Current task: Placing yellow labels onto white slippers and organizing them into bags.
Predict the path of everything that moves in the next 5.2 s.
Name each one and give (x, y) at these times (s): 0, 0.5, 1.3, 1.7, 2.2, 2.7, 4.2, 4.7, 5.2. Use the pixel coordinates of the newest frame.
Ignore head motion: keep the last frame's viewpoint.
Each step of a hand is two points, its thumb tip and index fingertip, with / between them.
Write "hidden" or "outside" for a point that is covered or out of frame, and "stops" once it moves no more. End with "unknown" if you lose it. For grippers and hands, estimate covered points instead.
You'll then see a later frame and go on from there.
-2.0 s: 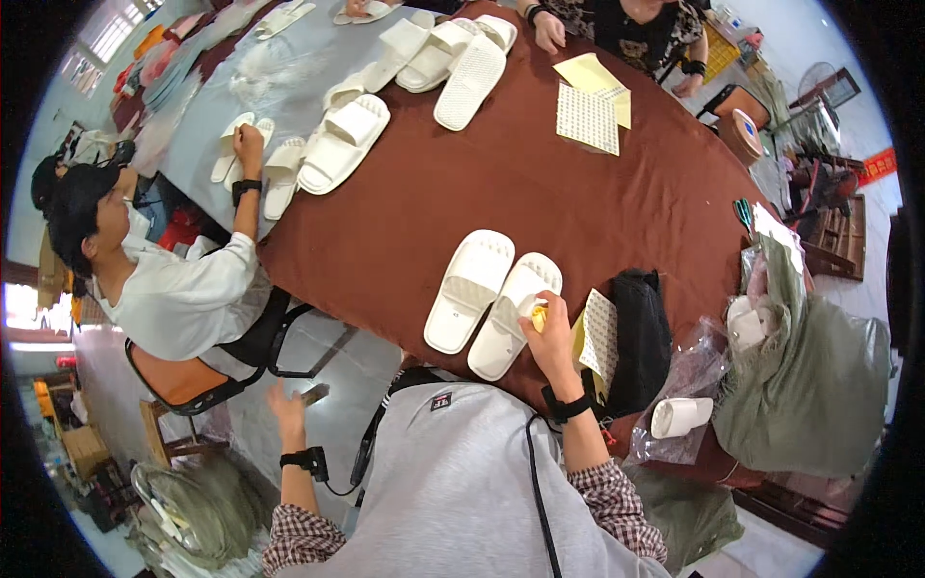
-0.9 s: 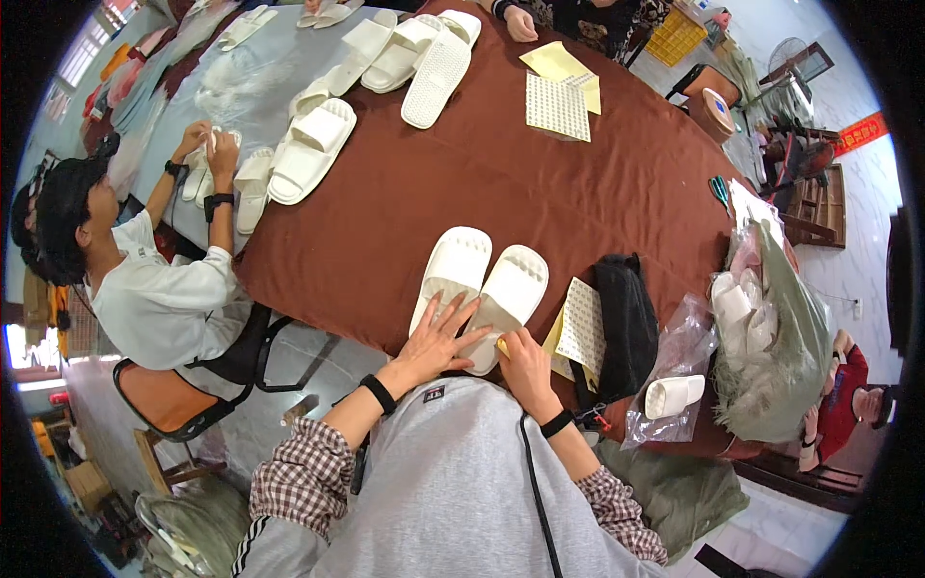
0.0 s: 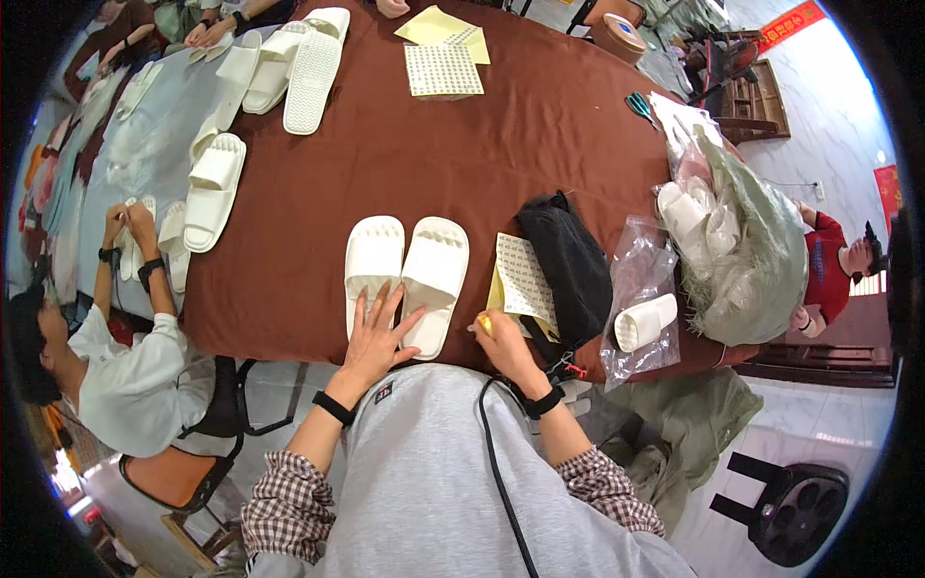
yellow utility knife: (484, 322) (533, 300) (498, 306) (530, 301) (533, 327) (550, 335) (525, 333) stops
left hand: (417, 353)/(423, 310) (415, 350)/(423, 310) (472, 342)/(486, 320) (470, 338)/(490, 312) (463, 340)/(483, 316) (477, 336)/(480, 324) (485, 348)/(503, 332) stops
right hand: (474, 329)/(480, 320) (524, 300)/(528, 296) (499, 319)/(499, 302) (520, 303)/(524, 294) (529, 332)/(535, 317) (544, 336)/(542, 333) (521, 330)/(526, 330) (521, 332)/(527, 330) (516, 325)/(524, 322)

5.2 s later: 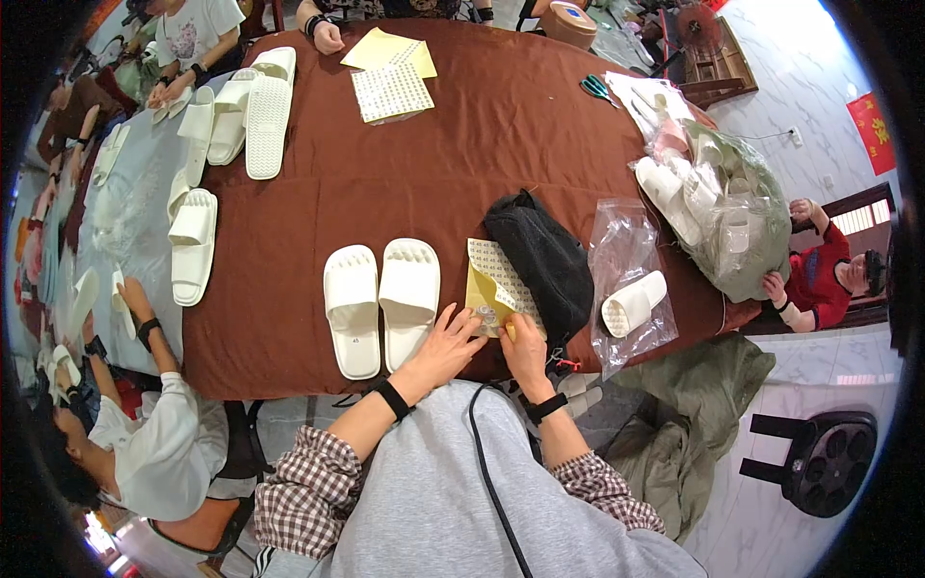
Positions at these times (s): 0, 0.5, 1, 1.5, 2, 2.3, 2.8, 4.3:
yellow utility knife: (510, 331) (513, 335) (510, 337) (510, 331) (507, 328) (488, 325) (473, 330) (463, 335)
small size sticker: hidden hidden hidden hidden (469, 318) (463, 318) (452, 319) (437, 338)
left hand: (470, 355)/(484, 337) (489, 330)/(491, 325) (490, 331)/(492, 324) (488, 330)/(489, 323) (464, 322)/(459, 320) (459, 320)/(455, 315) (448, 322)/(444, 320) (391, 366)/(390, 350)
right hand: (502, 329)/(509, 325) (504, 335)/(510, 326) (503, 337)/(508, 326) (499, 326)/(506, 318) (495, 321)/(498, 315) (468, 321)/(477, 317) (459, 324)/(467, 319) (443, 339)/(450, 336)

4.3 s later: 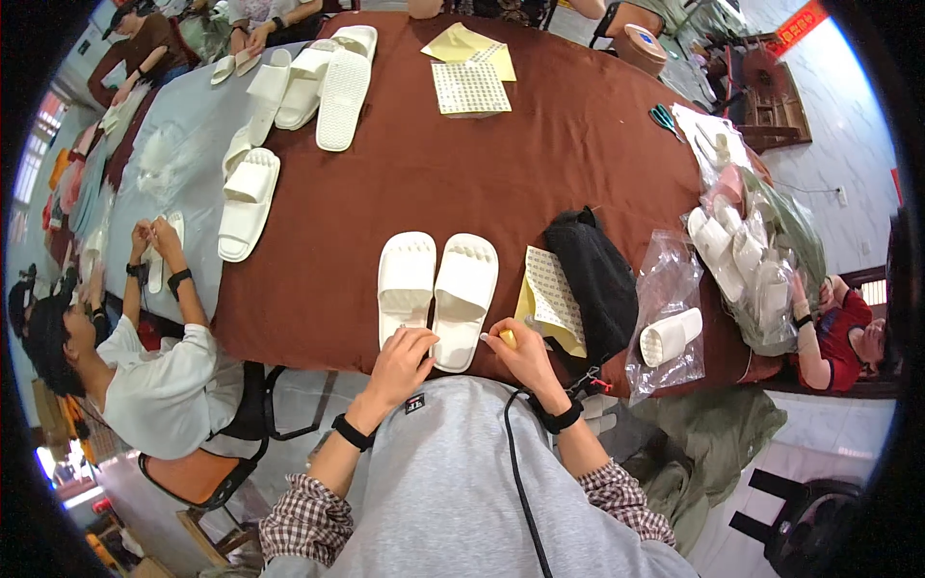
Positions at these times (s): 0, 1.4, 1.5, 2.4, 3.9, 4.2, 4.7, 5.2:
yellow utility knife: (507, 338) (480, 325) (479, 326) hidden (689, 356) (691, 400) (710, 385) (687, 316)
small size sticker: (481, 337) (461, 329) (461, 329) hidden hidden hidden hidden hidden
left hand: (431, 357)/(434, 341) (441, 364)/(459, 337) (442, 364)/(460, 336) (444, 363)/(457, 329) (427, 364)/(441, 332) (417, 368)/(428, 335) stops
right hand: (488, 339)/(494, 337) (466, 326)/(471, 327) (465, 328)/(472, 328) (481, 357)/(465, 326) (685, 344)/(697, 341) (715, 372)/(721, 393) (719, 351)/(717, 353) (695, 278)/(691, 285)

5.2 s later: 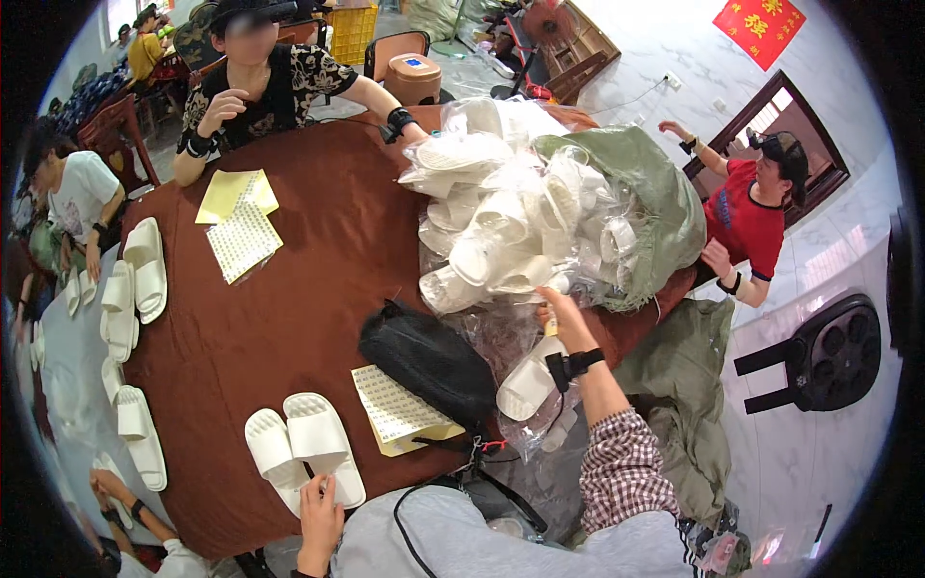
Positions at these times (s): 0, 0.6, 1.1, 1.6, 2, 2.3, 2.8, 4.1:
white slipper: (276, 457) (276, 457) (276, 457) (286, 464) (275, 468) (293, 498) (313, 492) (203, 462)
white slipper: (322, 447) (321, 451) (311, 452) (317, 459) (320, 460) (305, 449) (306, 462) (198, 446)
yellow utility knife: (551, 325) (508, 324) (485, 376) (339, 428) (360, 416) (348, 411) (346, 436) (416, 430)
left hand: (339, 508)/(331, 481) (340, 507)/(333, 481) (343, 499)/(335, 473) (289, 459)/(277, 431) (277, 461)/(252, 442) (322, 512)/(266, 489) (349, 498)/(298, 478) (234, 490)/(191, 468)
right hand: (538, 287)/(539, 294) (484, 302)/(484, 316) (461, 383)/(459, 370) (341, 447)/(317, 405) (348, 436)/(337, 385) (336, 429)/(332, 372) (336, 451)/(327, 398) (399, 436)/(399, 414)

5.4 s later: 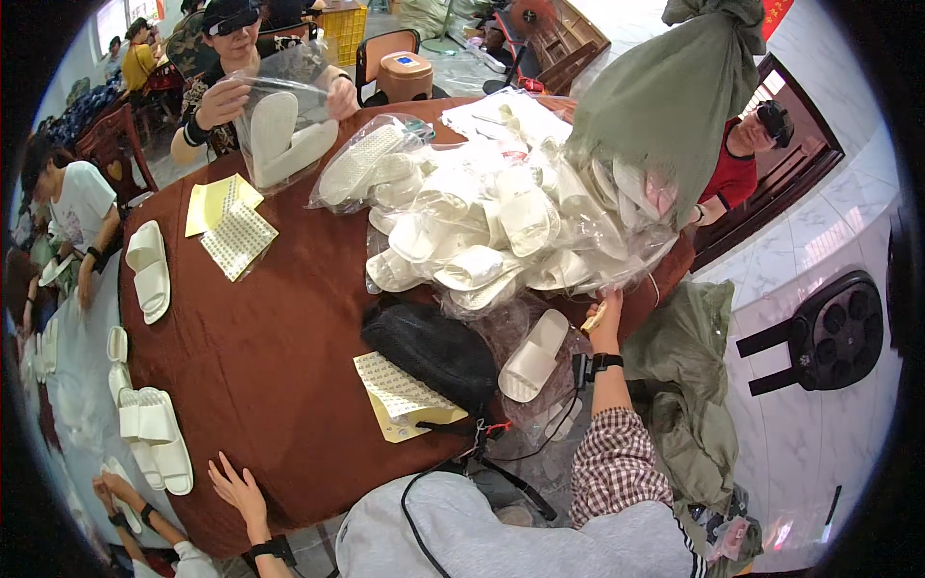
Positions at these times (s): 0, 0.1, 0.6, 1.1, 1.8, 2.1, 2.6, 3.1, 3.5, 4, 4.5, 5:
yellow utility knife: (594, 318) (605, 308) (609, 321) (603, 349) (581, 362) (586, 370) (506, 356) (584, 368) (565, 357) (530, 337) (477, 305) (553, 332)
clear plastic bag: (614, 266) (615, 264) (636, 269) (635, 295) (624, 300) (627, 305) (595, 284) (607, 303) (585, 324) (594, 334) (594, 334) (537, 337)
pair of white slippers: (614, 266) (615, 264) (639, 269) (635, 296) (625, 300) (628, 305) (599, 282) (610, 309) (585, 324) (596, 334) (596, 334) (532, 337)
right hand: (609, 285)/(614, 282) (621, 278)/(616, 277) (614, 288)/(614, 291) (605, 322)/(605, 323) (591, 330)/(589, 333) (594, 336)/(593, 336) (516, 314)/(515, 321) (594, 337)/(593, 342) (565, 349)/(570, 357) (524, 272)/(527, 267) (455, 309)/(458, 273) (537, 324)/(558, 310)

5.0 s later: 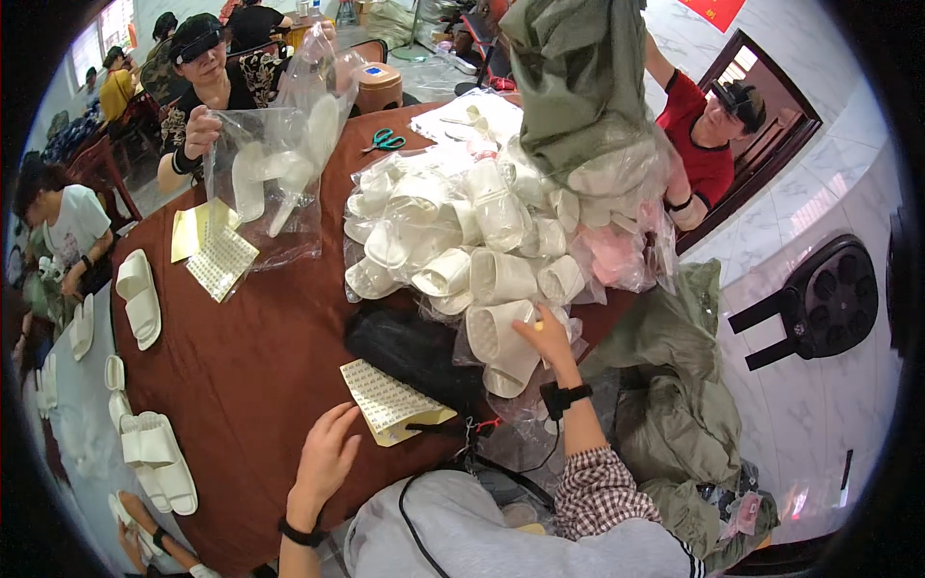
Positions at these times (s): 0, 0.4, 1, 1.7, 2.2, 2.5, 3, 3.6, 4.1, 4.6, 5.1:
yellow utility knife: (538, 327) (608, 304) (561, 329) (627, 376) (585, 383) (389, 445) (449, 420) (398, 343) (398, 356) (397, 372) (563, 302)
clear plastic bag: (517, 332) (601, 232) (541, 296) (668, 300) (522, 281) (255, 399) (290, 444) (280, 459) (311, 439) (281, 444) (424, 340)
pair of white slippers: (512, 332) (595, 244) (534, 296) (670, 303) (522, 288) (240, 407) (286, 451) (276, 464) (307, 445) (291, 443) (259, 464)
left hand: (357, 439)/(355, 409) (372, 436)/(374, 407) (447, 314)/(457, 267) (453, 273)/(474, 253) (399, 403)/(397, 350) (345, 418)/(292, 379) (269, 345)/(250, 312) (316, 461)/(301, 441) (374, 439)/(358, 402) (360, 424)/(346, 421) (270, 472)/(265, 465)
right hand: (520, 320)/(541, 304) (614, 263)/(599, 250) (547, 313)/(552, 296) (628, 355)/(640, 337) (592, 320)/(585, 299) (375, 396)/(373, 363) (410, 389)/(401, 383) (383, 354)/(387, 329) (397, 347)/(399, 342) (377, 366)/(377, 362) (553, 293)/(555, 286)

